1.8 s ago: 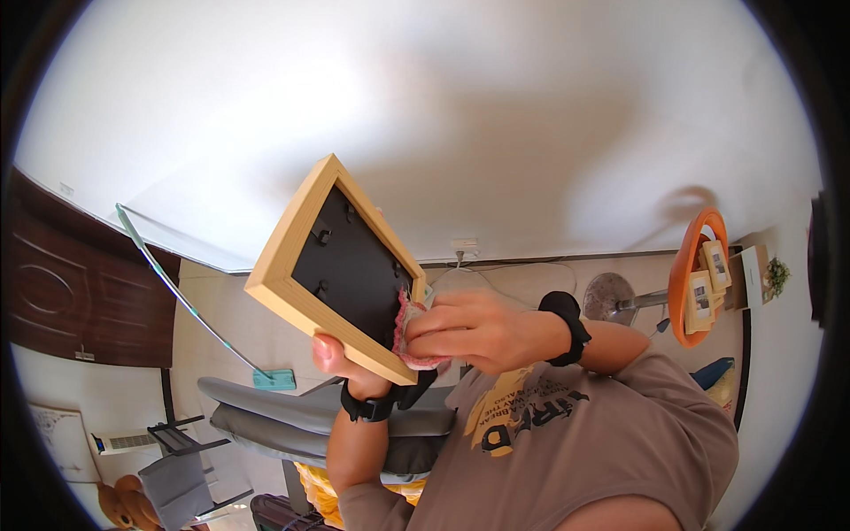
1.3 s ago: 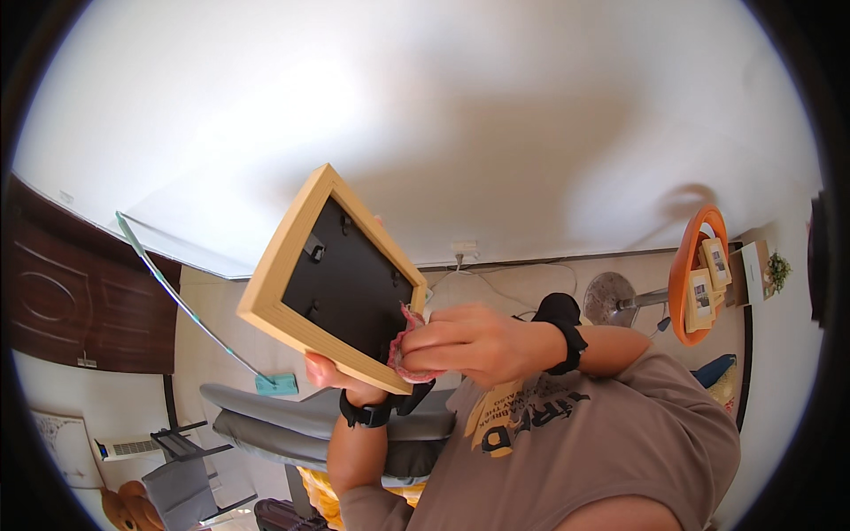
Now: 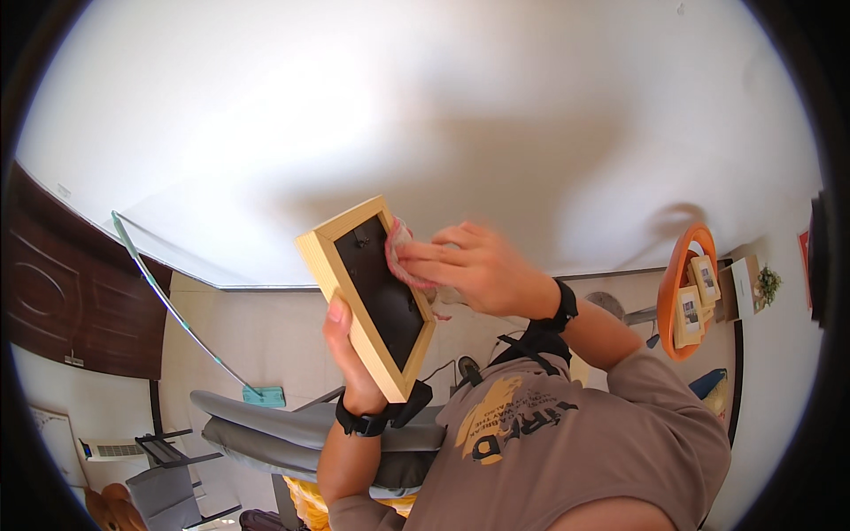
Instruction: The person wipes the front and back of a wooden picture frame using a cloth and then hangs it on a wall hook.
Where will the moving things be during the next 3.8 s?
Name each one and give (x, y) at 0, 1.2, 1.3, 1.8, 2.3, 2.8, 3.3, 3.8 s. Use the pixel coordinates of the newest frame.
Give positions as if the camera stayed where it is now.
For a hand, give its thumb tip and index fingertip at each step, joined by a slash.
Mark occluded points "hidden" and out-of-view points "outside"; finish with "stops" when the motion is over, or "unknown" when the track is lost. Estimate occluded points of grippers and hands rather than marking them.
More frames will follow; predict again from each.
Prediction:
wooden picture frame with photo collage: (373, 292) (386, 291) (387, 294) (374, 292) (373, 301) (363, 301) (354, 298) (346, 295)
white cloth with pink trim: (406, 259) (432, 258) (420, 252) (490, 225) (368, 248) (360, 267) (408, 303) (450, 316)
left hand: (328, 297)/(373, 256) (352, 309)/(378, 270) (343, 308)/(375, 270) (306, 307)/(356, 245) (324, 313)/(355, 250) (311, 328)/(351, 266) unknown
right hand: (448, 279)/(420, 269) (441, 250)/(405, 228) (445, 258)/(408, 236) (524, 187)/(492, 167) (409, 293)/(370, 259) (392, 316)/(350, 280) (434, 304)/(378, 292) (490, 288)/(434, 266)

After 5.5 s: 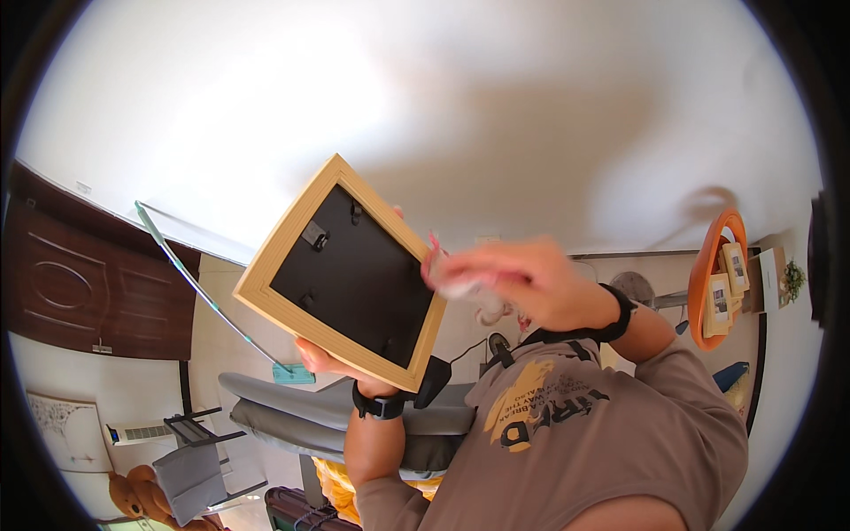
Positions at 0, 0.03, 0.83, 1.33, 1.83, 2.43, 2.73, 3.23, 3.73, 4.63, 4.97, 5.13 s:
wooden picture frame with photo collage: (351, 276) (352, 275) (357, 268) (355, 269) (341, 268) (372, 273) (379, 271) (379, 272) (370, 266) (368, 269) (367, 271) (372, 275)
white cloth with pink trim: (467, 284) (482, 272) (386, 226) (416, 264) (436, 285) (400, 249) (421, 246) (415, 263) (394, 296) (408, 317) (407, 334) (420, 238)
left hand: (278, 341)/(319, 217) (274, 338)/(318, 216) (296, 334)/(334, 240) (280, 328)/(329, 230) (270, 328)/(324, 216) (315, 335)/(360, 247) (329, 328)/(377, 239) (337, 342)/(379, 258) (318, 347)/(371, 227) unknown
right hand: (496, 273)/(459, 243) (502, 262)/(465, 223) (438, 275)/(390, 242) (457, 314)/(411, 285) (478, 318)/(432, 318) (445, 313)/(389, 267) (462, 309)/(415, 259) (476, 306)/(409, 272) (449, 342)/(391, 326) (459, 341)/(411, 354) (468, 354)/(420, 360) (468, 286)/(420, 268)

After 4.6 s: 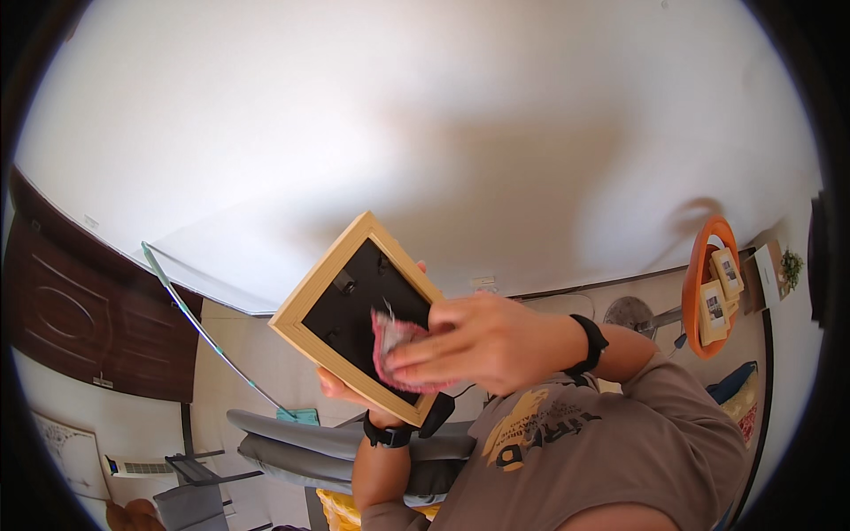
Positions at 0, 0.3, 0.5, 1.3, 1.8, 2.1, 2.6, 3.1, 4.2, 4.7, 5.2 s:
wooden picture frame with photo collage: (367, 316) (365, 317) (372, 321) (362, 310) (422, 266) (702, 215) (736, 298) (738, 264) stops
white cloth with pink trim: (401, 348) (402, 362) (409, 281) (512, 302) (635, 306) (667, 305) (713, 373) (713, 334) hidden (725, 229) hidden
right hand: (447, 366)/(405, 377) (456, 378)/(414, 383) (452, 319)/(409, 306) (514, 321)/(477, 284) (473, 323)/(487, 318) (697, 265)/(686, 266) (733, 332)/(726, 334) (739, 294)/(734, 292) unknown

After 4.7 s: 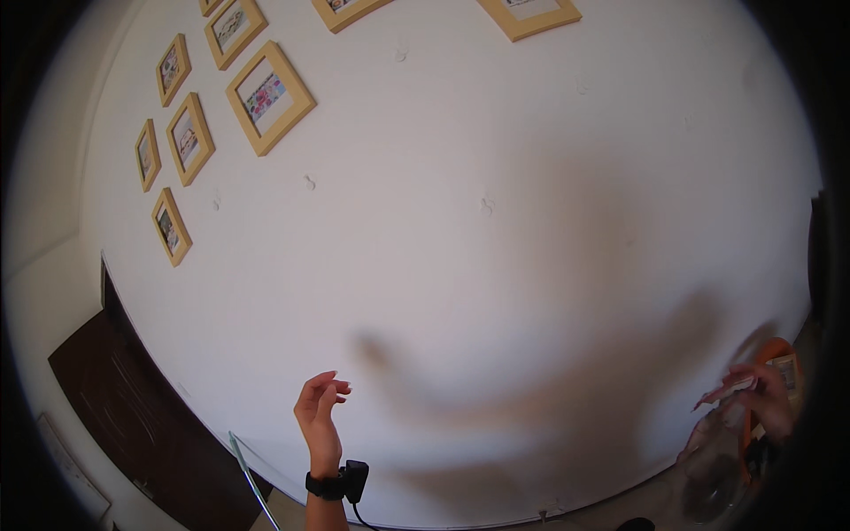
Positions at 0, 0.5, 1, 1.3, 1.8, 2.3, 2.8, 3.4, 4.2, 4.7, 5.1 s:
white cloth with pink trim: (717, 431) (707, 173) (574, 70) (623, 70) (626, 70) (627, 45) (605, 50) (578, 57) (558, 62) (590, 15) (616, 29)
wooden picture frame with cartoon print: (529, 11) (529, 11) outside outside outside outside outside outside outside outside outside
left hand: (333, 386)/(338, 376) (320, 383)/(327, 361) (285, 434)/(291, 410) (287, 457)/(291, 435) (345, 516)/(350, 504) (404, 520)/(410, 513) (397, 522)/(406, 515) (393, 522)/(404, 515) (397, 525)/(406, 518) stops
right hand: (751, 396)/(748, 365) (703, 103)/(688, 98) (502, 39)/outside (508, 38)/outside (517, 31)/outside (521, 26)/outside (511, 26)/outside (505, 18)/outside (493, 21)/outside outside outside

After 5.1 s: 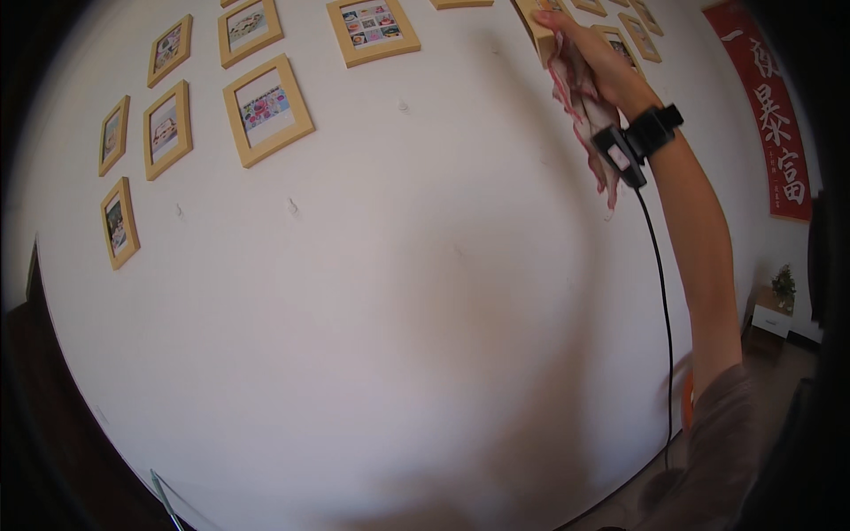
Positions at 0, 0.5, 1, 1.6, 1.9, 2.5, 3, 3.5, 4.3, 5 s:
white cloth with pink trim: (584, 113) (485, 523) outside outside outside outside outside (498, 507) (503, 498) (513, 498)
wooden picture frame with cartoon print: (538, 24) (451, 462) outside outside outside outside outside outside stops
right hand: (545, 24)/(543, 57) (495, 514)/(457, 468) outside outside outside outside outside (514, 507)/(490, 501) (513, 488)/(510, 484) (530, 478)/(512, 477)

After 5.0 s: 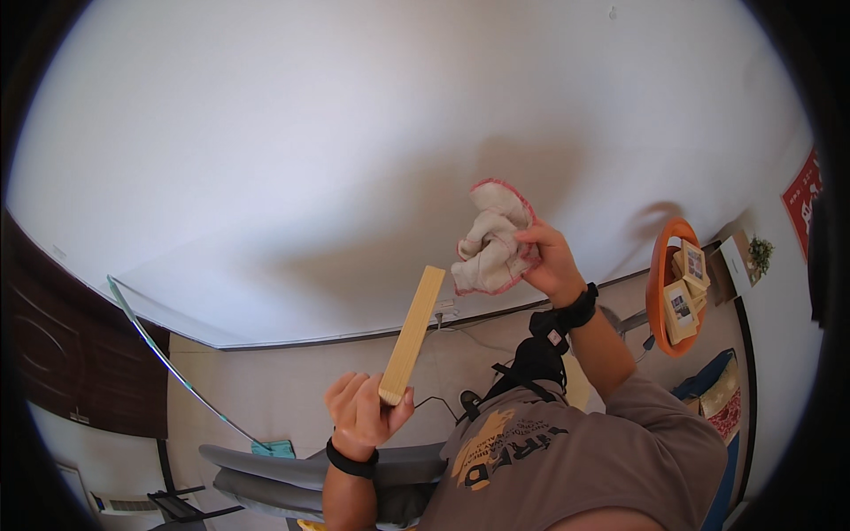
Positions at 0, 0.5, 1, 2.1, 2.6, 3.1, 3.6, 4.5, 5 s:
white cloth with pink trim: (495, 242) (506, 279) (492, 282) (530, 269) (447, 324) (449, 339) (471, 327) (434, 335) (448, 326)
right hand: (522, 218)/(498, 212) (526, 243)/(523, 231) (529, 272)/(508, 233) (550, 277)/(543, 258) (458, 326)/(427, 299) (450, 312)/(422, 285) (489, 311)/(464, 278) (439, 348)/(409, 328) (448, 309)/(424, 289)

